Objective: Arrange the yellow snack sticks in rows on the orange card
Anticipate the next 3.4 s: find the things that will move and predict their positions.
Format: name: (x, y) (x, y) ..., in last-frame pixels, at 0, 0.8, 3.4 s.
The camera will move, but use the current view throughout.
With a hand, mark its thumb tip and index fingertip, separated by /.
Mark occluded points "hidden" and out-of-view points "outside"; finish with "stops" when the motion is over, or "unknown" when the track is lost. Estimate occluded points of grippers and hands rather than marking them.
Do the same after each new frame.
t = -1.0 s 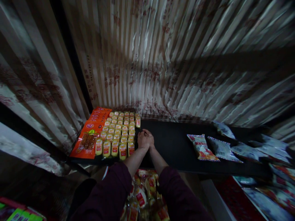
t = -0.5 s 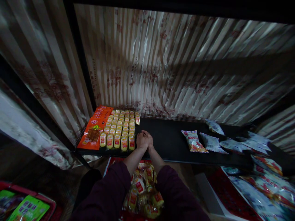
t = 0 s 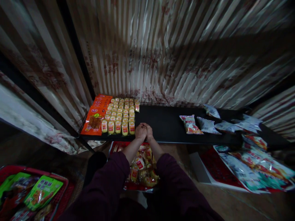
left hand: (145, 127)/(147, 127) (142, 142)/(147, 141) (141, 161)/(141, 158)
right hand: (142, 126)/(139, 124) (144, 142)/(141, 133) (141, 163)/(142, 153)

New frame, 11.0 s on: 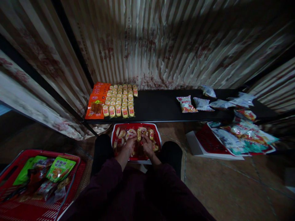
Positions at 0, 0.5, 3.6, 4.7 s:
yellow snack packet with red label: (139, 134) (141, 133) (144, 123) (145, 115)
right hand: (143, 139)/(140, 136) (141, 137)/(142, 135) (146, 128)/(146, 125) (147, 119)/(146, 116)

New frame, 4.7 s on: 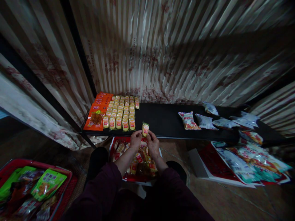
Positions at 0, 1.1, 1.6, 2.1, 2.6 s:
yellow snack packet with red label: (145, 130) (144, 120) (143, 115) (142, 112) (141, 110)
left hand: (141, 135)/(143, 131) (142, 128)/(144, 122) (143, 121)/(143, 119) (143, 117)/(143, 116) (142, 114)/(143, 114)
right hand: (148, 135)/(147, 131) (147, 124)/(146, 122) (145, 120)/(144, 118) (144, 116)/(143, 115) (143, 114)/(142, 112)

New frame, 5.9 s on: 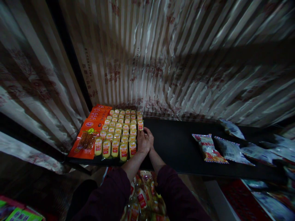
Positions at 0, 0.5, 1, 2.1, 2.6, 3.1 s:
right hand: (143, 134)/(141, 130) (143, 134)/(140, 130) (144, 134)/(143, 129) (146, 152)/(142, 145) unknown

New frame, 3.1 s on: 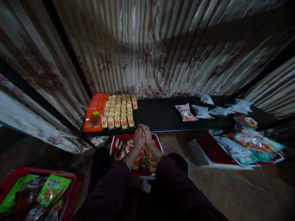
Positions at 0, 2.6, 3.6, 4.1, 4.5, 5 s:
left hand: (142, 132)/(144, 128) (141, 145)/(140, 145) (139, 164)/(137, 155) (140, 167)/(139, 159) (141, 166)/(141, 162) (138, 158)/(137, 157)

